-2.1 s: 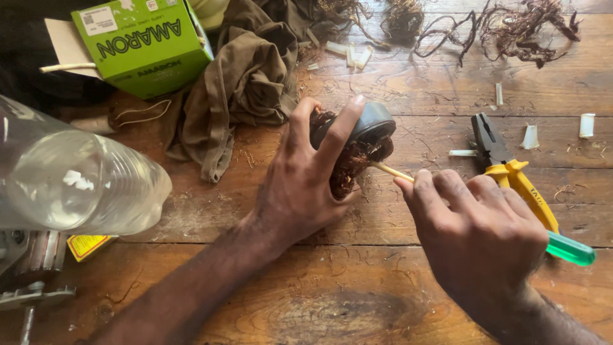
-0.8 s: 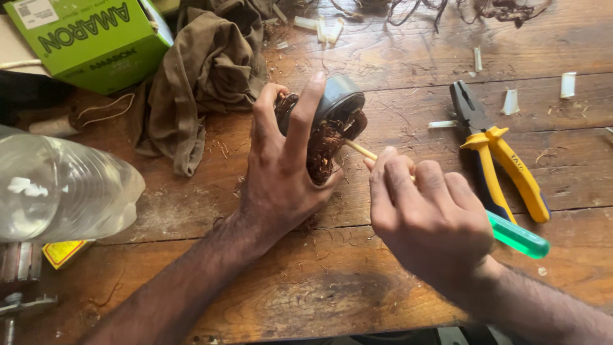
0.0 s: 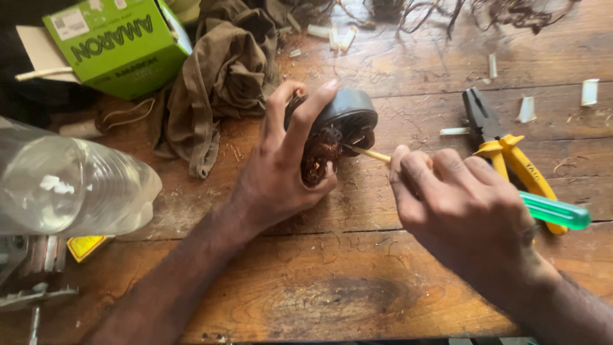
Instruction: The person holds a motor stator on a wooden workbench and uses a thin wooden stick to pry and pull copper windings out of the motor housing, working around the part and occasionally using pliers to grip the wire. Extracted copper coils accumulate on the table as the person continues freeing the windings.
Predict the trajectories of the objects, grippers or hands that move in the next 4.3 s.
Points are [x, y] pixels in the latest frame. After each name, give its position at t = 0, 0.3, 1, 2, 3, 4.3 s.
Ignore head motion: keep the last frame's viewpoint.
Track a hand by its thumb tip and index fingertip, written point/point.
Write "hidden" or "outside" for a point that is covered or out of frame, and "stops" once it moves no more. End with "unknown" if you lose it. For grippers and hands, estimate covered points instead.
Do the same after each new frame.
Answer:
dark motor stator with copper windings: [335, 127] [339, 125] [334, 123] [327, 128] [317, 129] [321, 121]
green-handled screwdriver with yellow shaft: [466, 183] [469, 179] [446, 156] [431, 168] [418, 180] [437, 169]
left hand: [339, 177]/[329, 90] [340, 174]/[335, 88] [335, 166]/[328, 83] [343, 169]/[319, 115] [300, 148]/[285, 114] [318, 137]/[320, 139]
right hand: [413, 170]/[412, 154] [416, 169]/[417, 161] [392, 163]/[403, 167] [395, 179]/[391, 170] [385, 186]/[394, 172] [384, 171]/[395, 158]

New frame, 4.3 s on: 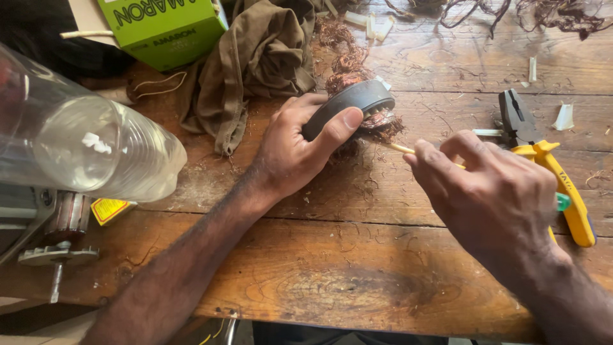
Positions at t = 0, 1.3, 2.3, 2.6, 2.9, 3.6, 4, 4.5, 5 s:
green-handled screwdriver with yellow shaft: [465, 170] [466, 168] [466, 164] [475, 167] [473, 166] [490, 160] [458, 167] [463, 179] [463, 179]
left hand: [351, 124]/[347, 129] [354, 121]/[346, 134] [355, 116]/[351, 114] [351, 118]/[331, 141] [353, 119]/[342, 140] [356, 122]/[345, 129] [354, 124]/[345, 131] [363, 117]/[357, 109] [366, 117]/[355, 112]
right hand: [409, 167]/[421, 154] [411, 165]/[424, 155] [412, 158]/[424, 152] [413, 159]/[423, 152] [414, 162]/[422, 155] [428, 163]/[443, 153] [426, 186]/[444, 164] [382, 167]/[374, 145] [382, 155]/[377, 139]

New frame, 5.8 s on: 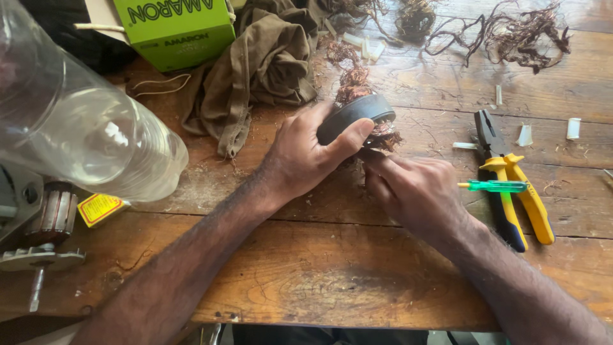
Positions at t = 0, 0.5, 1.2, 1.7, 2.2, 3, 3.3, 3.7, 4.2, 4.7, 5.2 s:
green-handled screwdriver with yellow shaft: [450, 185] [450, 185] [450, 185] [450, 185] [450, 185] [450, 185] [450, 185] [449, 189] [425, 196] [420, 201] [417, 203]
left hand: [361, 131]/[347, 125] [363, 130]/[345, 129] [361, 130]/[347, 122] [361, 128]/[348, 116] [363, 128]/[350, 119] [363, 126]/[348, 120] [361, 126]/[344, 122] [356, 131]/[338, 137] [351, 131]/[342, 133] [357, 128]/[341, 131] [356, 124]/[340, 125]
right hand: [370, 173]/[362, 153] [367, 173]/[367, 154] [367, 181]/[355, 159] [364, 176]/[353, 156] [363, 176]/[361, 156] [364, 178]/[352, 161] [367, 178]/[354, 156] [375, 188]/[380, 175] [396, 190]/[392, 186] [383, 187]/[384, 181] [381, 185]/[385, 183]

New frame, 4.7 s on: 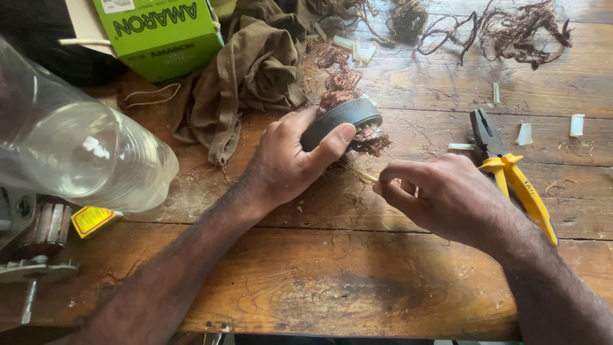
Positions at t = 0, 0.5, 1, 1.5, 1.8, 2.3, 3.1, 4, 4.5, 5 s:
green-handled screwdriver with yellow shaft: [414, 204] [410, 207] [399, 223] [395, 221] [395, 214] [397, 212] [401, 209] [435, 197] [435, 158] [421, 161]
left hand: [346, 133]/[333, 135] [345, 128]/[332, 129] [343, 124]/[326, 137] [338, 125]/[323, 142] [342, 128]/[327, 143] [343, 127]/[325, 143] [341, 130]/[322, 144] [348, 125]/[326, 146] [340, 121]/[327, 143] [328, 128]/[318, 141]
right hand: [378, 190]/[380, 184] [375, 188]/[381, 186] [357, 186]/[362, 195] [357, 188]/[360, 184] [359, 177]/[355, 176] [360, 179]/[366, 180] [368, 190]/[372, 185] [388, 190]/[389, 181] [377, 158]/[370, 154] [372, 160]/[362, 152]

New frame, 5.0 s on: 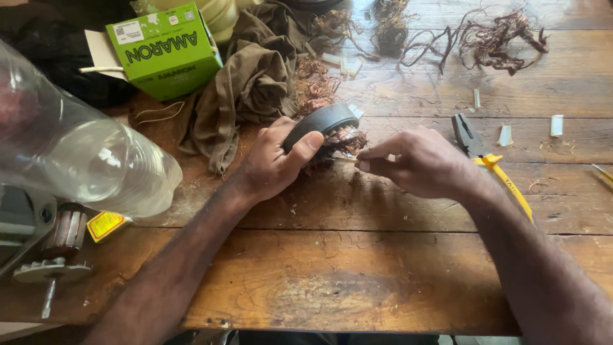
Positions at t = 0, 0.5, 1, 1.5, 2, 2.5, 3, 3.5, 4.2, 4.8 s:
dark motor stator with copper windings: [324, 129] [330, 132] [339, 136] [324, 129] [325, 129] [330, 136] [323, 139] [329, 141] [334, 135] [333, 129]
green-handled screwdriver with yellow shaft: [407, 165] [413, 203] [424, 190] [411, 172] [431, 150] [427, 144] [424, 146] [419, 147] [434, 141] [398, 202]
left hand: [318, 138]/[311, 150] [331, 148]/[320, 160] [343, 150]/[327, 157] [316, 129]/[302, 152] [314, 135]/[307, 132] [316, 144]/[314, 103] [332, 166]/[317, 108] [331, 167]/[315, 112] [330, 191]/[328, 107] [333, 186]/[334, 103]
right hand: [362, 166]/[354, 160] [378, 190]/[377, 182] [384, 184]/[378, 171] [362, 171]/[358, 169] [375, 163]/[401, 167] [369, 159]/[401, 158] [360, 162]/[388, 153] [359, 161]/[383, 151] [369, 161]/[401, 162] [357, 190]/[361, 192]

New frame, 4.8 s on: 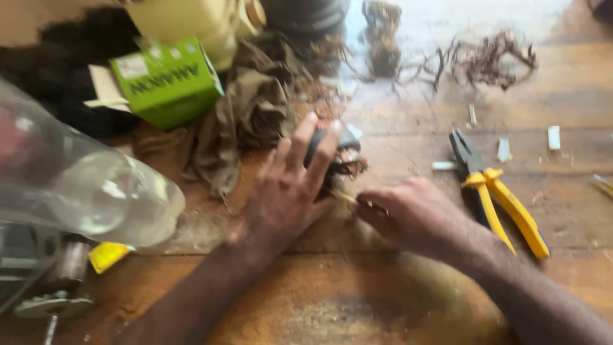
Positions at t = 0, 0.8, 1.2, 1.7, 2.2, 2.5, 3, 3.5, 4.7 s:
dark motor stator with copper windings: [333, 150] [323, 143] [324, 143] [331, 145] [337, 149] [333, 149] [337, 143] [340, 140] [347, 143]
green-handled screwdriver with yellow shaft: [402, 222] [380, 238] [388, 236] [373, 239] [403, 226] [407, 204] stops
yellow-handled pliers: [483, 180] [483, 180] [483, 180] [483, 180] [483, 180] [483, 180] [489, 182] [518, 177] [381, 205]
left hand: [336, 206]/[333, 126] [342, 194]/[312, 111] [342, 192]/[312, 113] [342, 194]/[326, 119] [341, 189]/[339, 125] [334, 194]/[340, 127] [331, 195]/[347, 117] [344, 189]/[346, 114] [346, 189]/[352, 119]
right hand: [360, 210]/[365, 212] [347, 207]/[348, 207] [350, 204]/[353, 212] [344, 203]/[344, 204] [367, 212]/[378, 222] [412, 167]/[426, 169] [498, 208]/[530, 212] [548, 213]/[541, 212] [426, 242]/[415, 212]

